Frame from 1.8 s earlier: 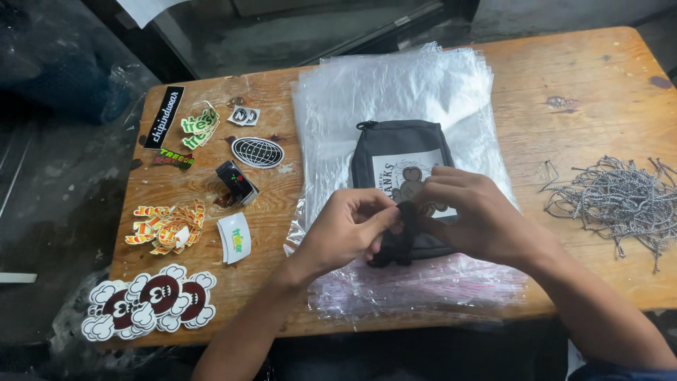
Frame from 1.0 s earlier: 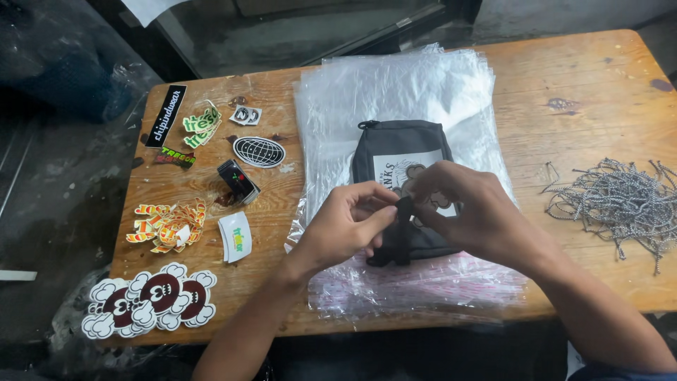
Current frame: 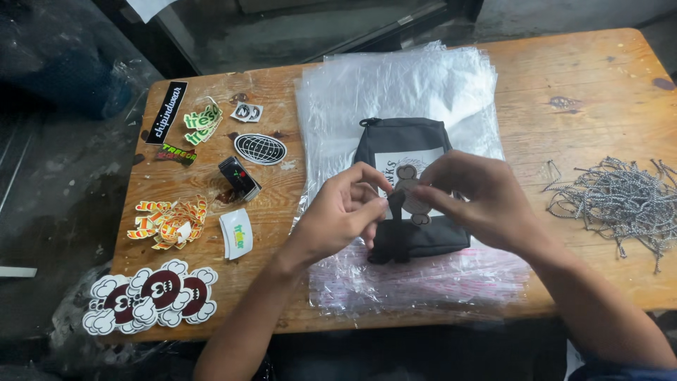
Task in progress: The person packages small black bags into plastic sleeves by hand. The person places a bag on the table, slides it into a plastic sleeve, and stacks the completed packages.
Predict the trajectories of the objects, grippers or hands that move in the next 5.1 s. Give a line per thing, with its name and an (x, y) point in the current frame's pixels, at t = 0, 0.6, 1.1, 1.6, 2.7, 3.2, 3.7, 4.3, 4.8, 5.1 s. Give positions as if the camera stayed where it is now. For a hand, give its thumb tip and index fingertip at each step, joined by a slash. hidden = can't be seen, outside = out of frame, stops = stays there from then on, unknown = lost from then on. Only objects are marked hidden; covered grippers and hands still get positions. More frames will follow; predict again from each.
skull hang tag with string: (414, 195) (418, 196) (411, 193) (413, 210) (402, 206) (398, 208) stops
left hand: (383, 205)/(394, 192) (383, 192)/(394, 176) (389, 184)/(398, 180) (391, 187)/(395, 182) (386, 180)/(390, 176) (393, 185)/(389, 178) (398, 188)/(392, 182) (395, 191)/(404, 185) (395, 192)/(404, 194) (386, 192)/(389, 200)
right hand: (417, 196)/(413, 186) (436, 169)/(418, 160) (435, 170)/(424, 156) (403, 182)/(410, 180) (416, 164)/(410, 156) (404, 182)/(398, 174) (401, 187)/(392, 184) (404, 187)/(407, 188) (403, 192)/(398, 195) (405, 202)/(408, 200)

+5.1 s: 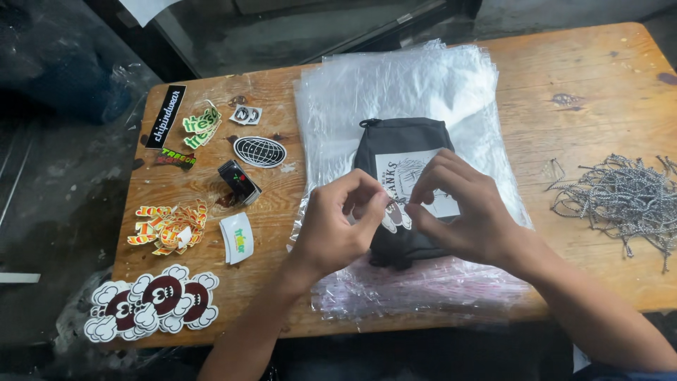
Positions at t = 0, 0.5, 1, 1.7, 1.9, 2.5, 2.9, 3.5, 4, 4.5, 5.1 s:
skull hang tag with string: (395, 215) (403, 217) (400, 217) (399, 218) (401, 217) (399, 216) (402, 215) (387, 212) (438, 242) (438, 274) (426, 223)
left hand: (385, 195)/(388, 203) (401, 199)/(407, 197) (393, 195)/(398, 197) (399, 198)/(399, 201) (394, 199)/(398, 206) (397, 193)/(401, 202) (390, 191)/(394, 195) (361, 176)/(365, 184) (393, 214)/(391, 223) (379, 254)/(384, 250) (375, 243)/(376, 241)
right hand: (404, 204)/(408, 202) (401, 193)/(401, 203) (400, 197)/(396, 189) (404, 197)/(397, 201) (405, 201)/(397, 201) (405, 193)/(401, 193) (412, 186)/(406, 183) (391, 235)/(381, 179) (452, 271)/(413, 222) (456, 295)/(421, 252) (448, 233)/(409, 202)

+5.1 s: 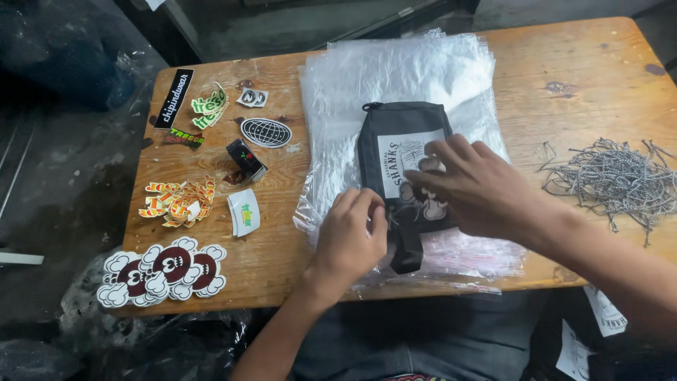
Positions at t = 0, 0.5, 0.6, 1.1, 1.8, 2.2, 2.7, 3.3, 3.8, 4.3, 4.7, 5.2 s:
black pouch with white label: (409, 166) (412, 167) (414, 164) (421, 143) (523, 245) (538, 252) (503, 265) (456, 175) (444, 113) (448, 107) (447, 114) (442, 122)
skull hang tag with string: (427, 190) (416, 175) (416, 175) (430, 160) (530, 261) (546, 262) (517, 273) (459, 179) (447, 109) (451, 106) (449, 121) (443, 135)
left hand: (380, 208)/(380, 207) (385, 169)/(356, 155) (393, 166)/(357, 149) (431, 160)/(401, 154) (400, 226)/(394, 205) (398, 214)/(393, 213) (436, 180)/(430, 185) (450, 187)/(445, 188) (432, 197)/(432, 202) (365, 236)/(363, 201) (358, 233)/(356, 206) (403, 245)/(370, 217)
right hand: (448, 200)/(411, 171) (452, 179)/(472, 180) (460, 180)/(466, 174) (521, 191)/(509, 164) (570, 293)/(568, 272) (595, 293)/(590, 287) (575, 324)/(573, 290) (486, 220)/(489, 218) (448, 159)/(455, 137) (459, 150)/(476, 141) (456, 180)/(465, 162) (552, 225)/(546, 245)

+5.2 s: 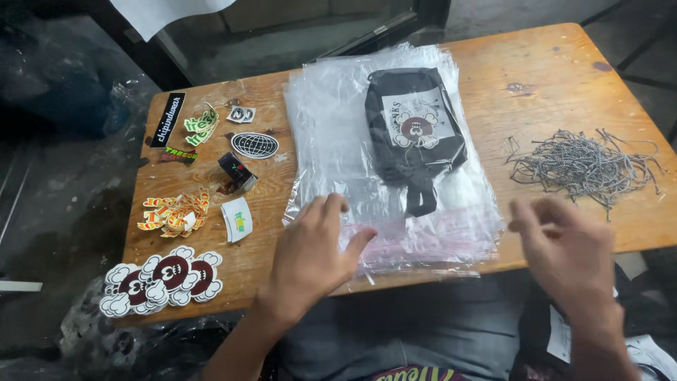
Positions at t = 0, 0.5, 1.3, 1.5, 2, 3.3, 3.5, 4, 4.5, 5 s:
white sticker with green logo: (237, 219) (237, 219) (217, 228) (215, 229) hidden (409, 100) (421, 118) stops
left hand: (378, 231)/(347, 209) (410, 175)/(388, 137) (364, 351)/(370, 333) (356, 345)/(363, 336) (392, 252)/(383, 219) (395, 199)/(409, 187) (367, 216)/(384, 194) (341, 241)/(353, 219) (329, 276)/(358, 230) (341, 250)/(365, 227)
right hand: (505, 203)/(503, 222) (411, 160)/(420, 120) (237, 236)/(233, 235) (238, 234)/(241, 239) (380, 170)/(372, 163) (380, 131)/(414, 103) (381, 170)/(413, 122) (391, 250)/(433, 195) (516, 256)/(507, 235) (504, 262)/(481, 215)

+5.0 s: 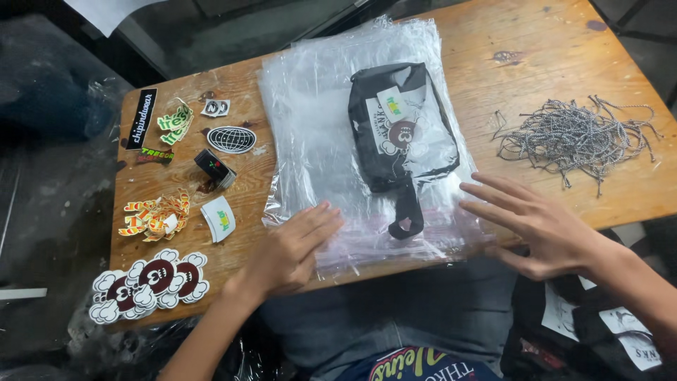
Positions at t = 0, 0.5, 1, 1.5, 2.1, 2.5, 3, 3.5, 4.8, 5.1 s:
black pouch with white label: (402, 125) (402, 125) (402, 125) (400, 122) (402, 121) (400, 112) (433, 75) (209, 307) outside outside
clear plastic sleeve: (365, 146) (364, 145) (360, 133) (362, 118) (363, 118) (359, 114) (420, 53) (199, 288) outside (174, 377)
left hand: (319, 245)/(342, 221) (319, 214)/(336, 197) (320, 226)/(338, 215) (312, 168)/(319, 180) (368, 202)/(389, 160) (371, 176)/(387, 135) (315, 132)/(278, 84) outside/(20, 359) outside outside/(116, 375)
right hand: (487, 247)/(460, 201) (458, 260)/(448, 198) (481, 194)/(455, 189) (448, 126)/(448, 135) (441, 131)/(447, 141) (409, 170)/(403, 137) (460, 88)/(482, 66) (298, 299)/(299, 306) outside outside

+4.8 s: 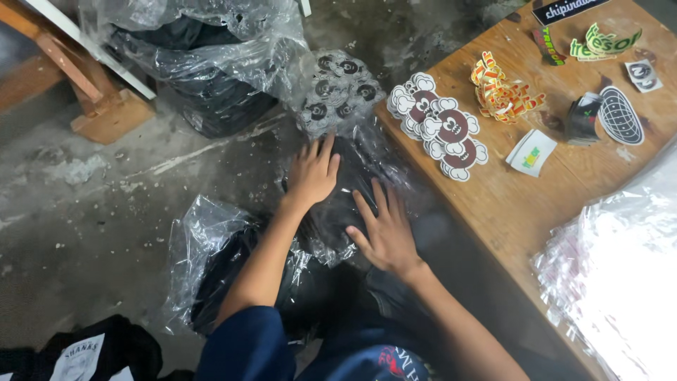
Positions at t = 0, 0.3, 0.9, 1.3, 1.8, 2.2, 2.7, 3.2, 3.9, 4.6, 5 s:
black pouch with white label: (347, 193) (349, 194) (449, 237) hidden hidden hidden hidden hidden hidden hidden hidden
clear plastic sleeve: (354, 185) (356, 187) (455, 238) hidden hidden hidden hidden hidden hidden hidden hidden
left hand: (338, 154)/(332, 132) (339, 159)/(334, 137) (482, 162)/(481, 165) outside outside outside outside outside outside outside outside
right hand: (348, 229)/(355, 192) (350, 229)/(357, 194) (472, 302)/(472, 283) outside outside outside outside outside outside outside outside

